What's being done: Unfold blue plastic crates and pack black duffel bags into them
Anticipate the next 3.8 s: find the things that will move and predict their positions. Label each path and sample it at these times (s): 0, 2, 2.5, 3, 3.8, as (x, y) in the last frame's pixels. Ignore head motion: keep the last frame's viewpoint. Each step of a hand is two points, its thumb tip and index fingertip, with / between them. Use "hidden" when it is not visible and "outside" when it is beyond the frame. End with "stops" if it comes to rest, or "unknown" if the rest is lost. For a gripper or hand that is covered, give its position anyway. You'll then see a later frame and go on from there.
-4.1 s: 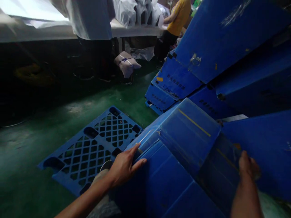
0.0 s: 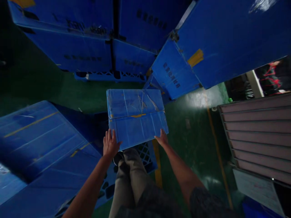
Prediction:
left hand: (120, 140)/(114, 130) (165, 152)/(160, 153) (160, 131)/(155, 133) (153, 122)/(143, 124) (153, 123)/(143, 124)
right hand: (154, 136)/(159, 129) (142, 113)/(144, 110) (152, 113)/(149, 111) (153, 111)/(153, 111) (152, 111)/(150, 111)

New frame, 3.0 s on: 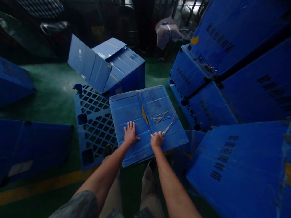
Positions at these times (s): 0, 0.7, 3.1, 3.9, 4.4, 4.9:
blue plastic crate with taped flaps: (146, 124) (146, 123) (138, 108) (127, 111) (143, 123) (139, 123)
strip of clear packing tape: (146, 119) (146, 119) (146, 119) (146, 119) (146, 119) (151, 126)
left hand: (138, 138)/(134, 123) (138, 138)/(134, 122) (137, 131)/(137, 122) (127, 140)/(131, 131) (140, 149)/(139, 132) (141, 151)/(139, 132)

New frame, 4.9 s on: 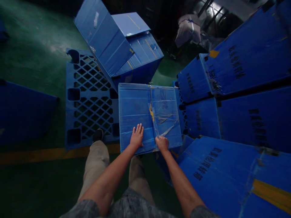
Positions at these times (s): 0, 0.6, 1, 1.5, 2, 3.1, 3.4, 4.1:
strip of clear packing tape: (154, 124) (153, 114) (156, 109) (152, 99) (151, 99) (153, 93) (155, 102) (163, 128)
left hand: (141, 145)/(143, 128) (141, 145)/(143, 128) (140, 147)/(143, 128) (139, 147)/(143, 127) (139, 136)/(142, 128) (141, 145)/(143, 129) (142, 137)/(145, 128) (157, 127)/(152, 127)
right hand: (157, 138)/(159, 143) (154, 112)/(153, 107) (156, 107)/(155, 106) (153, 99)/(152, 93) (153, 98)/(152, 97) (152, 85)/(151, 86) unknown

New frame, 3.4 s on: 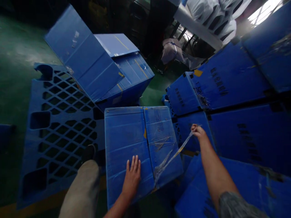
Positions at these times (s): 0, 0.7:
blue plastic crate with taped flaps: (142, 151) (147, 149)
strip of clear packing tape: (151, 124) (164, 159)
left hand: (139, 173)/(142, 159) (157, 159)/(152, 160)

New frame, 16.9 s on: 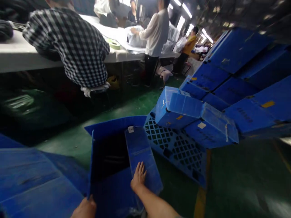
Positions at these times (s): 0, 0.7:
open blue plastic crate with a white label: (121, 167) (116, 174)
left hand: (87, 197)/(89, 207) (69, 212)/outside
right hand: (134, 180)/(138, 164) (156, 165)/(157, 167)

